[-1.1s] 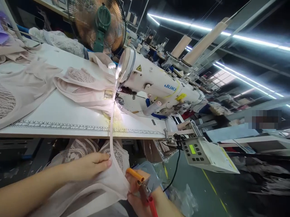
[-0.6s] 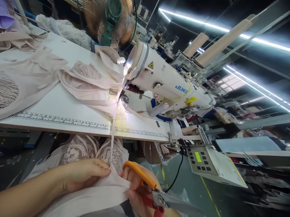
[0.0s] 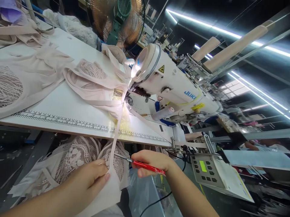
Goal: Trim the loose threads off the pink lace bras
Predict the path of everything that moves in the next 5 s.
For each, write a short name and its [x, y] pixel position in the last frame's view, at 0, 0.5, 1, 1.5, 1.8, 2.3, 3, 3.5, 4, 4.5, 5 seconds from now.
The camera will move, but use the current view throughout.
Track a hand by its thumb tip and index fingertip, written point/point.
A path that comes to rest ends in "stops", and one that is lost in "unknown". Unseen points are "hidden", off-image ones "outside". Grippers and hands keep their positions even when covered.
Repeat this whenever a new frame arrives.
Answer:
red and orange scissors: [138, 163] [132, 156] [128, 162] [124, 168] [129, 169] [144, 170] [142, 173] [140, 171] [135, 169] [140, 171] [143, 176]
pink lace bra: [97, 193] [97, 194] [99, 199] [102, 205] [117, 190] [120, 172] [118, 169] [116, 169] [117, 172] [120, 171] [120, 173]
left hand: [109, 173]/[100, 188] [108, 181]/[98, 201] unknown
right hand: [135, 180]/[140, 171] [126, 169]/[131, 164] unknown

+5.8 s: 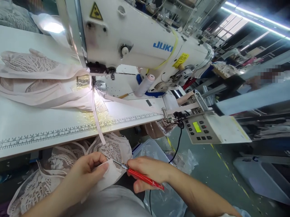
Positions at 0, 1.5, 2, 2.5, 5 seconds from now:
red and orange scissors: [132, 171] [124, 166] [184, 158] [181, 147] [122, 175]
pink lace bra: [104, 180] [100, 167] [73, 184] hidden [57, 161]
pink lace bra: [41, 81] [41, 81] [41, 81] [41, 81] [95, 171]
left hand: [113, 166]/[107, 173] [103, 170]/[103, 148] unknown
right hand: [129, 192]/[138, 176] [112, 169]/[119, 164] [145, 162]/[152, 160] [167, 144]/[171, 142] [114, 191]/[114, 184]

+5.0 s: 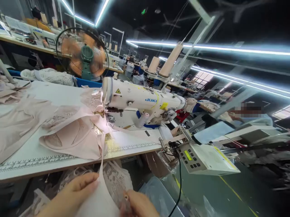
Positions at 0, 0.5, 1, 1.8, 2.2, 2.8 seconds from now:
red and orange scissors: [128, 204] [130, 201] [133, 199] [120, 171] [122, 182] [124, 200]
pink lace bra: [103, 196] [95, 205] [86, 215] [83, 215] [90, 208] [92, 215]

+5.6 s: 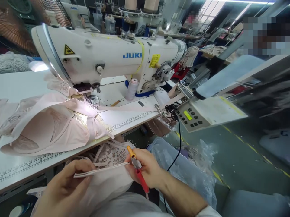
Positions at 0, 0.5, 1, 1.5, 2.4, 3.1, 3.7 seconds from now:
red and orange scissors: [137, 167] [129, 168] [128, 168] [129, 170] [136, 173] [134, 173] [125, 168]
pink lace bra: [104, 184] [111, 181] [106, 179] [108, 181] [104, 183] [103, 184] [95, 187]
left hand: [94, 170]/[89, 173] [117, 170]/[121, 173] [111, 165]/[115, 166] [112, 168]/[114, 167] [114, 162]/[113, 169] [111, 162]/[109, 169] [98, 168]/[98, 172]
right hand: [129, 168]/[136, 169] [123, 172]/[131, 169] [116, 173]/[124, 168] [122, 174]/[129, 168] [136, 182]/[140, 176] [130, 188]/[140, 176] [109, 196]/[123, 168]

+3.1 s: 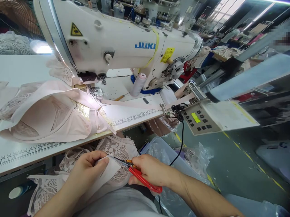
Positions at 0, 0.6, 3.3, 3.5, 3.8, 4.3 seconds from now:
red and orange scissors: [134, 170] [125, 165] [129, 163] [130, 164] [130, 164] [127, 167]
pink lace bra: [102, 180] [94, 181] [105, 174] [106, 175] [107, 174] [106, 172]
left hand: [112, 158]/[109, 165] [98, 163]/[97, 166] unknown
right hand: [129, 185]/[139, 174] [108, 192]/[123, 165] [117, 164]/[127, 163] [118, 165]/[127, 164] [119, 166]/[124, 162] [125, 163]/[124, 166]

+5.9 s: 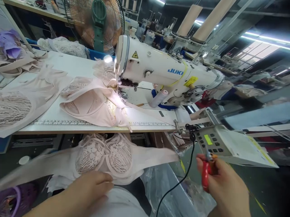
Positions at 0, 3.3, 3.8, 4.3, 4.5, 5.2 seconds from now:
red and orange scissors: [207, 166] [138, 171] [139, 168] [139, 172] [140, 171] [135, 142]
pink lace bra: [105, 160] [82, 139] stops
pink lace bra: [91, 104] [103, 176] [94, 164] [100, 169] [101, 166] [95, 167]
pink lace bra: [105, 72] [105, 72] [91, 103] [91, 112] stops
left hand: [103, 189]/[117, 186] [111, 153]/[118, 155] [74, 111]/[88, 109] unknown
right hand: [196, 159]/[200, 161] [121, 183]/[132, 177] [127, 175]/[133, 173] [122, 186]/[135, 182] [126, 187]/[135, 183] [132, 156]/[140, 144]

